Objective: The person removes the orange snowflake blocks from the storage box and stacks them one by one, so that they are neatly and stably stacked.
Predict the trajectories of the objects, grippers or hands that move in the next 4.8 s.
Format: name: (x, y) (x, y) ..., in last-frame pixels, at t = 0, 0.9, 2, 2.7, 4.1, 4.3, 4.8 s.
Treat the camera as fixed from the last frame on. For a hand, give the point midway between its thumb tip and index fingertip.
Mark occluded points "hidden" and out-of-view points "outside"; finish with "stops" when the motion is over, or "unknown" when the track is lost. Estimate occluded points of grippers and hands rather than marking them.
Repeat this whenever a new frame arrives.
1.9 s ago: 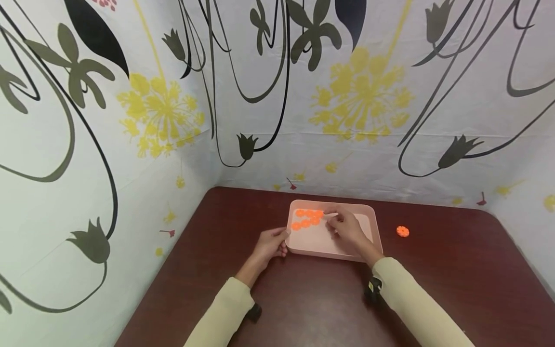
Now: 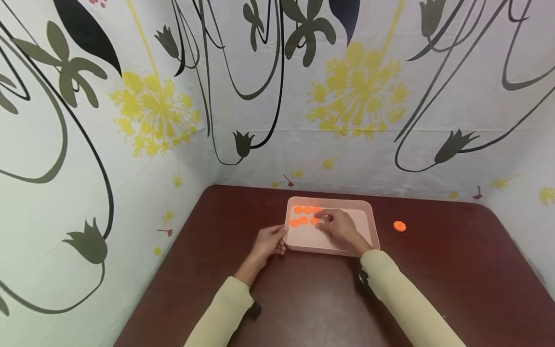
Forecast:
orange snowflake block: (315, 221) (314, 221) (344, 214) (378, 219) (400, 225) stops
right hand: (320, 221) (320, 222) (348, 217) (384, 221) (406, 226) stops

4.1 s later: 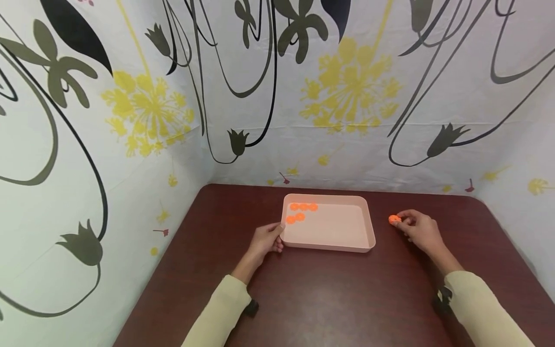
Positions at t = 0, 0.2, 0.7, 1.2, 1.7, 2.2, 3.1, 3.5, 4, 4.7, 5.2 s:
right hand: (401, 219) (401, 219) (401, 219) (389, 208) (352, 210) (322, 217) (308, 219) stops

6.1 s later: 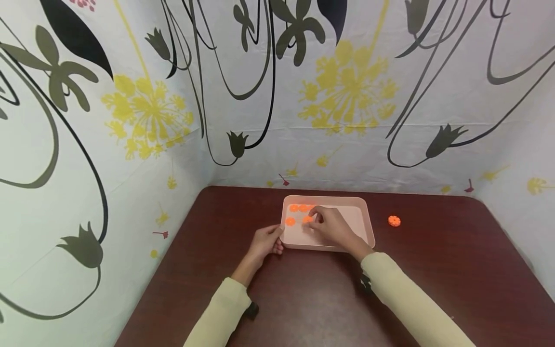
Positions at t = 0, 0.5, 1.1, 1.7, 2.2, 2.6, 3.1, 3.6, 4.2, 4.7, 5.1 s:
orange snowflake block: (308, 219) (332, 218) (373, 216) (394, 219) stops
right hand: (313, 221) (336, 220) (377, 218) (401, 218) (399, 219) (398, 218) (398, 219) (393, 213) (357, 205) (326, 214) (309, 219)

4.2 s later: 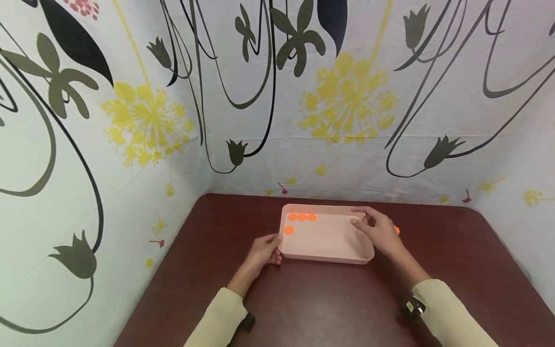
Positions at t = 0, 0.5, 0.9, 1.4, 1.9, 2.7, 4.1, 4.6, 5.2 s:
orange snowflake block: (289, 230) (289, 230) (289, 230) (289, 230) (289, 230) (288, 230) (326, 228) (352, 228) (386, 227)
right hand: (356, 215) (324, 223) (308, 228) (296, 230) (295, 232) (293, 230) (330, 229) (358, 230) (392, 229)

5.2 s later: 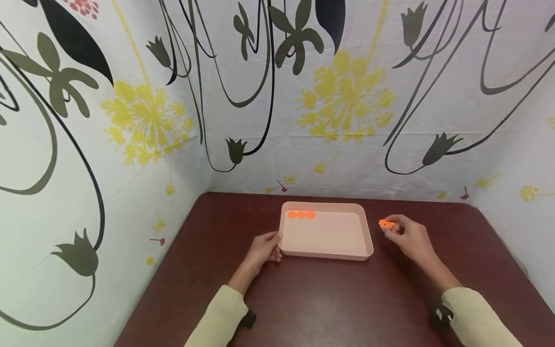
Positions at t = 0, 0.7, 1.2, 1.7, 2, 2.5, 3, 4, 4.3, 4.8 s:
right hand: (391, 226) (400, 225) (399, 226) (394, 220) (375, 212) (341, 206) (324, 212) (316, 217) stops

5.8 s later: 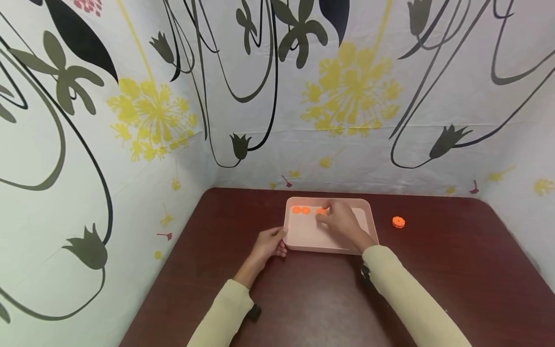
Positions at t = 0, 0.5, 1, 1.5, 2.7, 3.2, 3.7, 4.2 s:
orange snowflake block: (322, 211) (334, 214) (361, 217) (390, 219) (399, 220) stops
right hand: (326, 214) (339, 217) (367, 219) (396, 223) (405, 223) (405, 222) (376, 208) (342, 209)

